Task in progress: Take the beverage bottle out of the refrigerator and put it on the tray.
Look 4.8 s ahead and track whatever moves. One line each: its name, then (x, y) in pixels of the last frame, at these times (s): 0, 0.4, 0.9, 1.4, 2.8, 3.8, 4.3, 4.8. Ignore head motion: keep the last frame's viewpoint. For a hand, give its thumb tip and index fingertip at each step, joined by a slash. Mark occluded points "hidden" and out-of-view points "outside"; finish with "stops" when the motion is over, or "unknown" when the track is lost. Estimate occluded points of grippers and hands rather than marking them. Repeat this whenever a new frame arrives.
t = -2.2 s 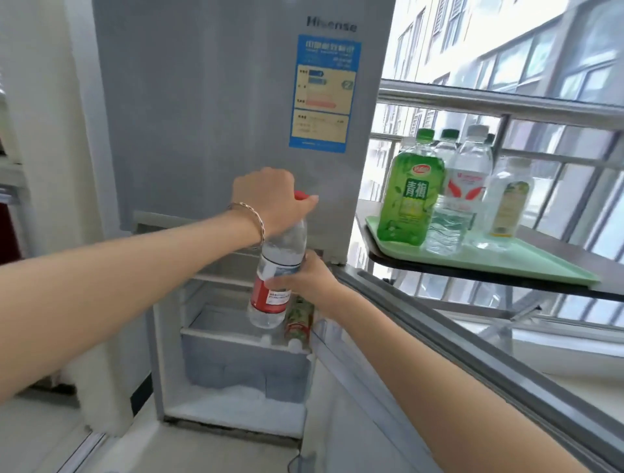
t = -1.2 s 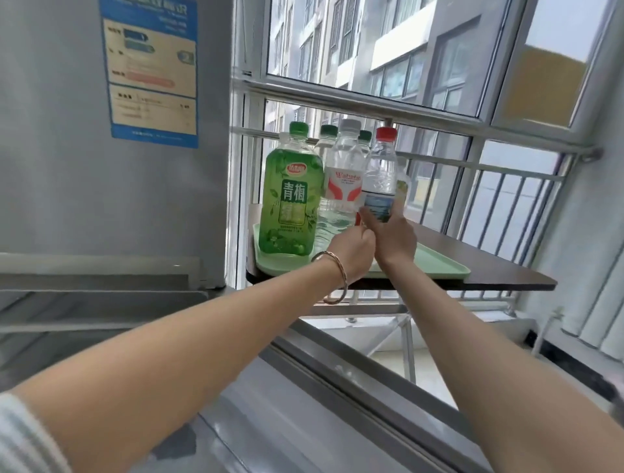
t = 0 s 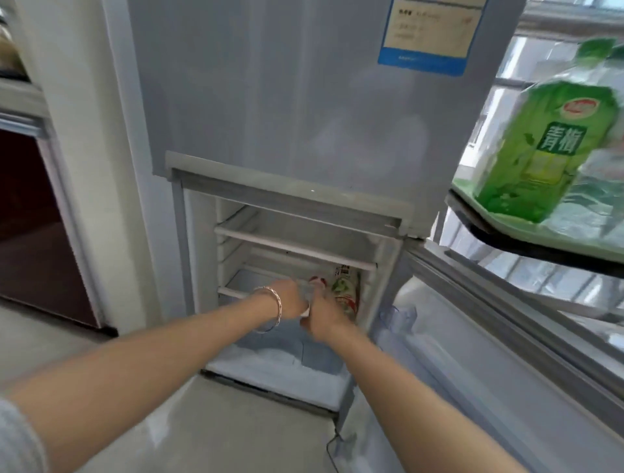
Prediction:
clear white-capped water bottle with red and white label: (315, 289) (312, 289) (303, 287) (272, 305) outside outside stops
left hand: (302, 304)/(293, 307) (313, 303)/(307, 310) (301, 293)/(295, 300) (300, 237)/(280, 246) outside (365, 228)/(358, 253) (314, 308)/(309, 321) (349, 314)/(352, 318)
right hand: (305, 320)/(315, 290) (313, 322)/(323, 293) (313, 318)/(325, 284) (278, 314)/(295, 271) outside (355, 246)/(361, 237) (320, 321)/(335, 303) (331, 330)/(351, 301)

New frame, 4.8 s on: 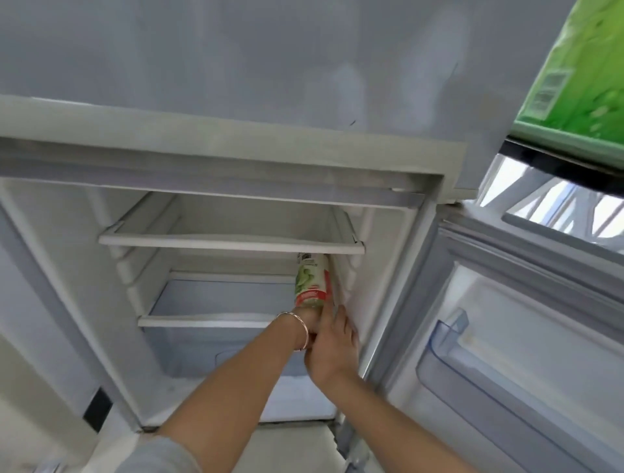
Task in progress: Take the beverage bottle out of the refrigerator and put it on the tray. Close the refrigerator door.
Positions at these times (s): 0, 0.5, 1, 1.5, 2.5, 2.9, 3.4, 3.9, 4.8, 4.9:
large pale drink bottle with red label: (313, 286) (271, 308) (254, 384) outside outside outside stops
gray lower refrigerator door: (517, 375) (517, 375) (517, 375) (517, 375) (517, 375) (517, 375) (537, 435) (461, 463) (237, 377) (235, 371)
left hand: (332, 311)/(338, 317) (265, 321)/(259, 327) (333, 246)/(226, 276) unknown
right hand: (316, 341)/(333, 295) (280, 370)/(289, 290) (208, 462)/(281, 259) unknown

